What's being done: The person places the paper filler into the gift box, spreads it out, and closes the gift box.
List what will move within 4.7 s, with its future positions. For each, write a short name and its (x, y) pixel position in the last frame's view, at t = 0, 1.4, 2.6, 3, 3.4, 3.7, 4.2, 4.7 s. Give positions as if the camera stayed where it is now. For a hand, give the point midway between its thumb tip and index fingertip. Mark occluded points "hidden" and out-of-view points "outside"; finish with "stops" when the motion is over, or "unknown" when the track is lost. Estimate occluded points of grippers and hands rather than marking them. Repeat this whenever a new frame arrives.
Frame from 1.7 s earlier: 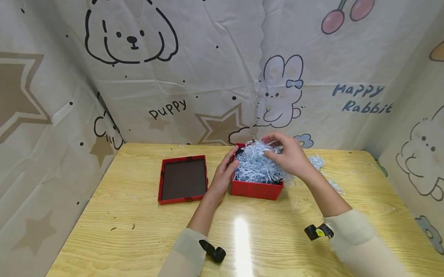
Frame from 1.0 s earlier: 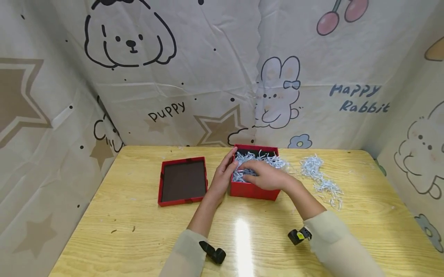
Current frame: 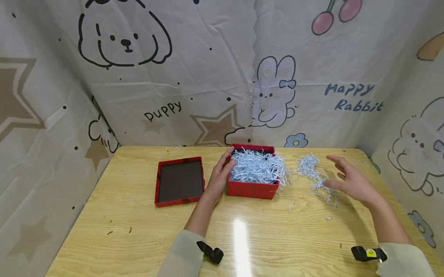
large bunch of light blue shredded paper: (256, 167) (256, 167) (256, 167) (256, 167) (256, 167) (247, 167) stops
small bunch of light blue shredded paper: (316, 176) (311, 177) (287, 123) (261, 116) (249, 148) (247, 157) hidden hidden
right hand: (320, 167) (306, 173) (284, 125) (262, 118) (250, 144) (248, 152) (242, 165) (246, 160)

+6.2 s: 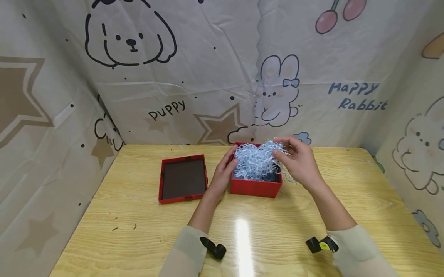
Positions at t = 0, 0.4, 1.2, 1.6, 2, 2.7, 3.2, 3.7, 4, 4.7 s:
large bunch of light blue shredded paper: (259, 159) (252, 160) (247, 165) (255, 164) (255, 164) (255, 164) (255, 164) (255, 164) (255, 164) (245, 165)
few loose paper strands: hidden hidden (297, 171) (297, 171) (297, 171) (286, 175) (288, 170) (276, 146) (255, 155) hidden
right hand: (272, 148) (251, 144) (246, 162) (287, 153) (299, 168) (281, 173) (289, 168) (277, 147) (255, 156) (246, 167)

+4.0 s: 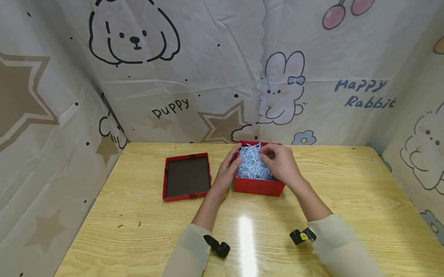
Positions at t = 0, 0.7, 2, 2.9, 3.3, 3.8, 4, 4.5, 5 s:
red gift box lid with ribbon bow: (187, 177) (187, 177) (185, 176) (191, 159) (220, 143) (249, 133) (256, 130) (258, 138) (261, 152)
large bunch of light blue shredded paper: (255, 163) (249, 164) (275, 163) (275, 163) (275, 163) (275, 163) (275, 163) (275, 163) hidden
left hand: (240, 150) (237, 148) (162, 173) (170, 155) (195, 141) (224, 138) (229, 140) (231, 146) (240, 156)
right hand: (259, 155) (250, 166) (206, 184) (212, 171) (246, 153) (274, 143) (286, 139) (288, 137) (284, 168)

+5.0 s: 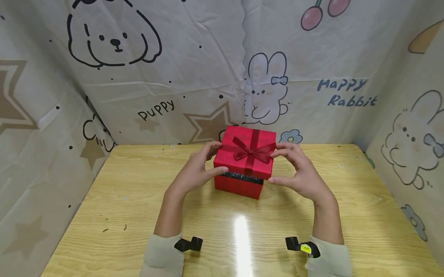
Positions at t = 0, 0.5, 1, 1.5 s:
red gift box lid with ribbon bow: (246, 152) (243, 159) stops
left hand: (224, 156) (224, 164) stops

